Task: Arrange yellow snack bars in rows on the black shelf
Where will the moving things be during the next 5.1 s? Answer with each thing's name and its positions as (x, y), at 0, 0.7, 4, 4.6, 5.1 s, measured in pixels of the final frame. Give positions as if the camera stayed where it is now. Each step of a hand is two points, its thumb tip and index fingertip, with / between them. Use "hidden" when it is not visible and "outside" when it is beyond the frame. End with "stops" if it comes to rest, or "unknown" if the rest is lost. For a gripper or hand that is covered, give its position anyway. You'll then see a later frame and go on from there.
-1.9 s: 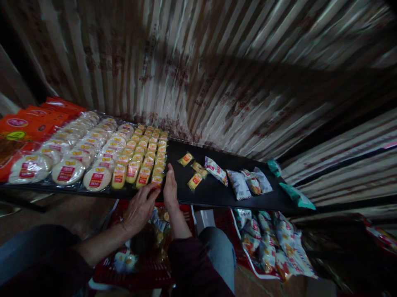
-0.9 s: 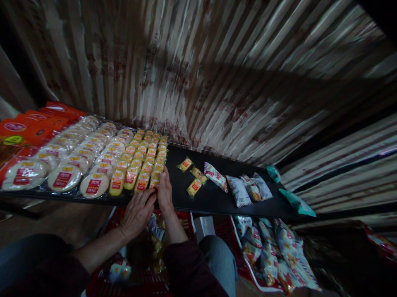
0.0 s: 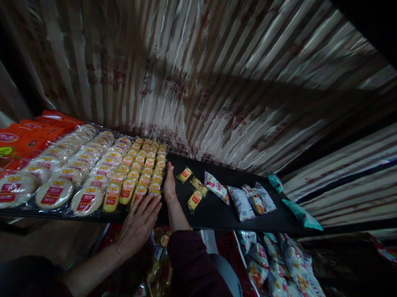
yellow snack bar with red label: hidden hidden hidden (144, 245) (146, 258)
right hand: (173, 167)/(169, 163) (178, 178)/(172, 170) unknown

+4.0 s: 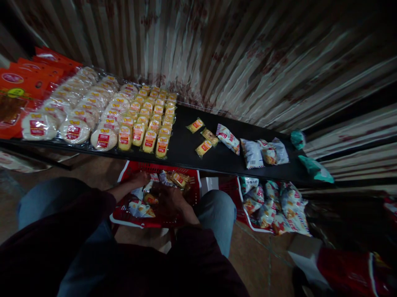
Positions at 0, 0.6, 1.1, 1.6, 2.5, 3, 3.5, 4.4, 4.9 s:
yellow snack bar with red label: hidden (159, 178) (161, 185) (164, 186) (172, 180) (172, 179) (170, 176) (164, 181) (164, 180)

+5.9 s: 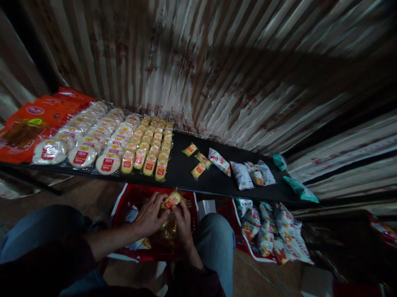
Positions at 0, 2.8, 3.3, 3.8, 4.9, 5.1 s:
yellow snack bar with red label: (172, 200) hidden (177, 129) stops

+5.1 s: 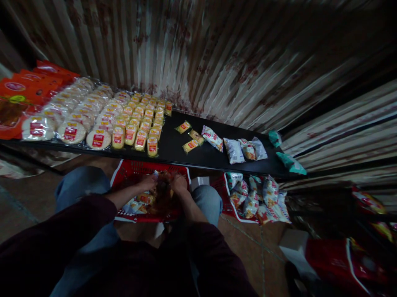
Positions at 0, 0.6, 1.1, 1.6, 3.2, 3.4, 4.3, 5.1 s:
left hand: (158, 185)/(158, 183) (165, 179)/(164, 175) (163, 176)/(163, 170) (166, 177)/(166, 169) (161, 175)/(163, 172) (159, 175)/(162, 172) (162, 176)/(160, 174) (165, 177)/(166, 175)

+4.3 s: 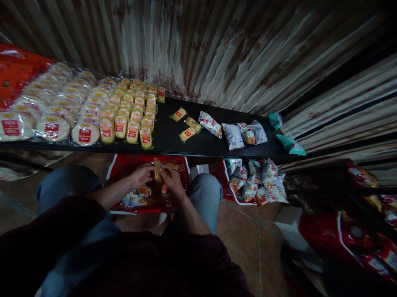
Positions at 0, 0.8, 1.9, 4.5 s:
yellow snack bar with red label: (158, 171) (166, 170) (179, 123) (164, 94)
left hand: (158, 168)/(156, 167) (161, 170)/(162, 168) (176, 132)/(178, 125) (174, 101)/(176, 98)
right hand: (161, 170)/(160, 169) (167, 173)/(166, 166) (181, 129)/(185, 123) (170, 103)/(167, 96)

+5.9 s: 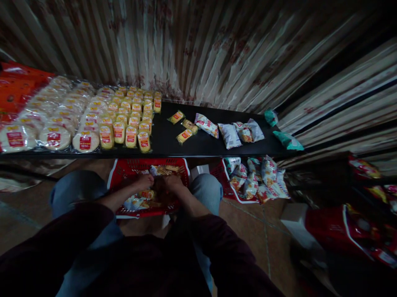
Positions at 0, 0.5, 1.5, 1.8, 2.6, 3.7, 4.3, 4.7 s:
left hand: (155, 184)/(154, 183) (160, 184)/(158, 184) (159, 170)/(160, 164) (162, 171)/(162, 165) (156, 171)/(157, 167) (157, 172)/(160, 169) (156, 170)/(159, 171) (160, 171)/(161, 168)
right hand: (165, 186)/(162, 184) (162, 186)/(161, 184) (166, 172)/(166, 172) (164, 174)/(167, 173) (164, 173)/(163, 172) (164, 171)/(164, 170) (161, 175)/(162, 175) (163, 174)/(162, 173)

